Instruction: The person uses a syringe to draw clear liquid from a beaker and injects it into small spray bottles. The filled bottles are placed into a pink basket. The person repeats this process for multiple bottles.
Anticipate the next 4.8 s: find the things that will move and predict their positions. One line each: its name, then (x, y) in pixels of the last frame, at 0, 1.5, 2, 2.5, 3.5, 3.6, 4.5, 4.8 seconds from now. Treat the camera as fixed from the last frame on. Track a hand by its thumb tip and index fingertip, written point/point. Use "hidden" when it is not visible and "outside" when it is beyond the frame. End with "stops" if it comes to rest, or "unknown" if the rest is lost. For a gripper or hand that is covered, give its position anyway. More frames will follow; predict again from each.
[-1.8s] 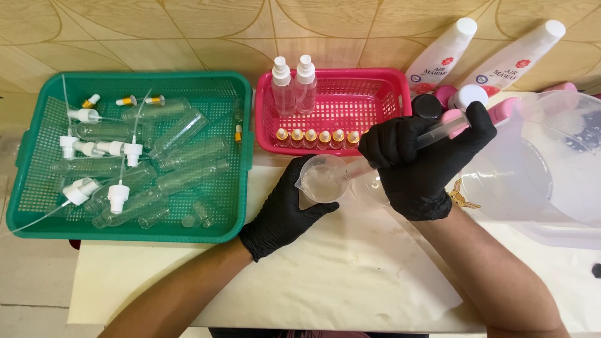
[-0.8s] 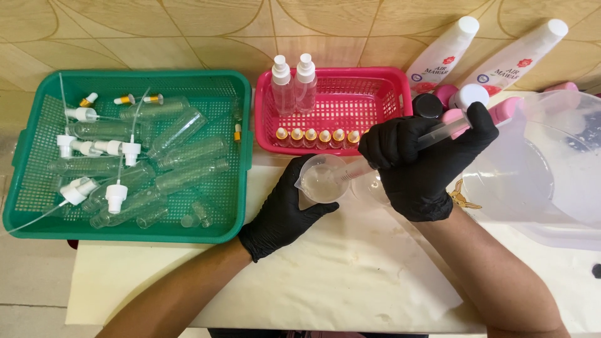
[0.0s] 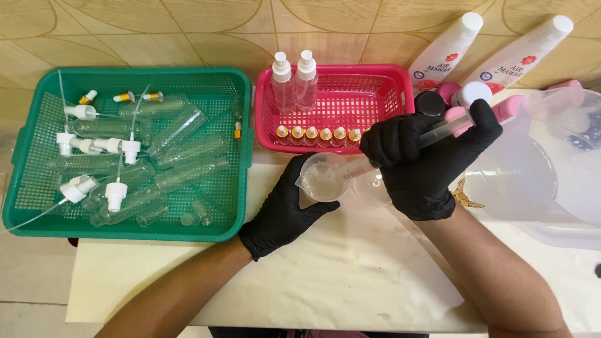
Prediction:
right hand: (465, 99)/(428, 149) (463, 102)/(429, 147) (463, 102)/(425, 154) (456, 103)/(425, 152) (456, 105)/(428, 149) (451, 108)/(427, 152) (453, 107)/(426, 152) (449, 111)/(429, 150)

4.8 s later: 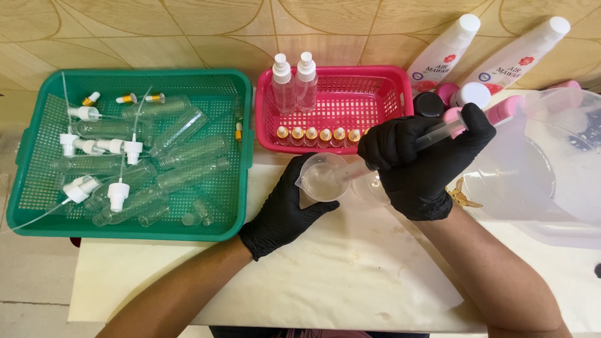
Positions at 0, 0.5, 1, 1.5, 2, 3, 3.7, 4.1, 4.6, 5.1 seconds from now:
clear plastic syringe: (402, 148) (403, 148) (394, 139) (404, 147) (408, 144) (398, 147) stops
right hand: (446, 111)/(427, 149) (458, 103)/(431, 138) (468, 93)/(399, 145) (474, 100)/(422, 152) (472, 100)/(429, 147) (467, 103)/(421, 148) (451, 97)/(417, 153) (449, 102)/(418, 152) (460, 100)/(414, 117) (452, 104)/(421, 141)

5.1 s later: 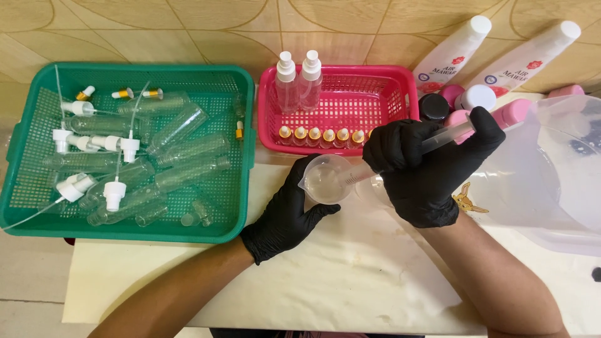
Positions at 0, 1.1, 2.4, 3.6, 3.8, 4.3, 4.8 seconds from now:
right hand: (465, 111)/(431, 147) (461, 113)/(427, 161) (459, 112)/(434, 144) (463, 110)/(429, 163) stops

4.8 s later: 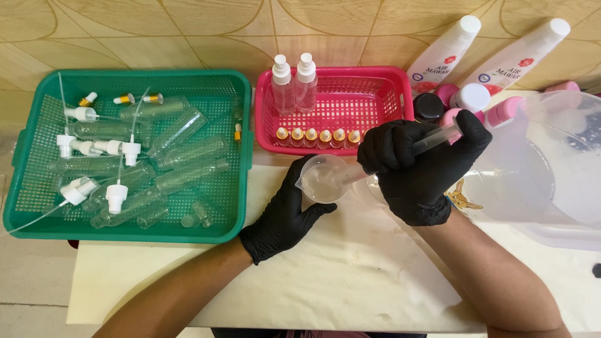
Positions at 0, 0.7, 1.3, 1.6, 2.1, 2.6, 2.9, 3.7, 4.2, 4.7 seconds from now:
right hand: (447, 114)/(420, 161) (449, 109)/(414, 159) (452, 107)/(420, 130) (450, 106)/(414, 160) (452, 115)/(419, 160) (439, 105)/(424, 147) (446, 109)/(419, 158) stops

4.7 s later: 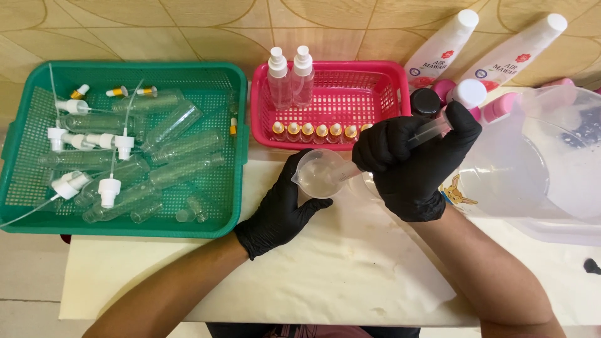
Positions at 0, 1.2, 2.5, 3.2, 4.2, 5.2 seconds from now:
right hand: (448, 104)/(413, 154) (438, 104)/(414, 149) (439, 102)/(410, 153) (438, 105)/(412, 151) (439, 108)/(411, 154) (429, 105)/(413, 150)

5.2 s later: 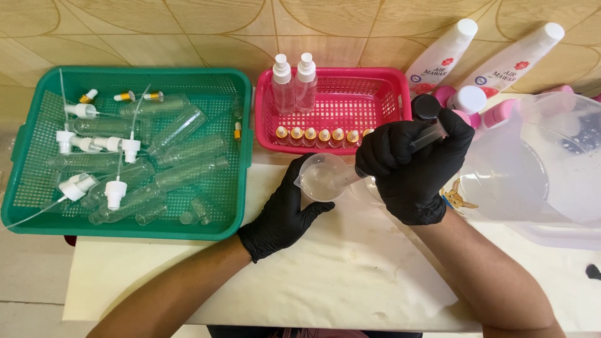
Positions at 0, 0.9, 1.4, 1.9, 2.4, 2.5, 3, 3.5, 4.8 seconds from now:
clear plastic syringe: (389, 155) (388, 155) (388, 155) (387, 155) (367, 146) (368, 141) (380, 152) (383, 160) (383, 163)
right hand: (430, 112)/(415, 155) (435, 115)/(413, 156) (434, 117)/(413, 159) (431, 115)/(413, 159) (416, 114)/(375, 135) (420, 103)/(380, 133) (438, 104)/(404, 164) (424, 114)/(412, 149) (422, 118)/(410, 159)

